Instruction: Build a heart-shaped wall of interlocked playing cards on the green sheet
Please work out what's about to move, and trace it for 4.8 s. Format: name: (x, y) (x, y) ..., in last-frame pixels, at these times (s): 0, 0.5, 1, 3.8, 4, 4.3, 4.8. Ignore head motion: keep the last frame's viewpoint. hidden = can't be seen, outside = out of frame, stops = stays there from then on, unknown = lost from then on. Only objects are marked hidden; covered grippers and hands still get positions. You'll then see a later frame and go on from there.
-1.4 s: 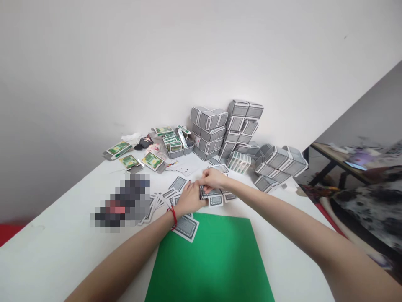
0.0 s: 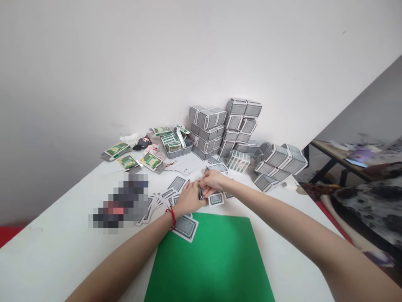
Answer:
interlocked playing card assembly: (217, 193) (216, 191) (216, 191) (215, 190) (216, 191) (217, 189) (216, 181)
small black clip: hidden hidden hidden hidden (202, 177) (220, 206) (211, 207)

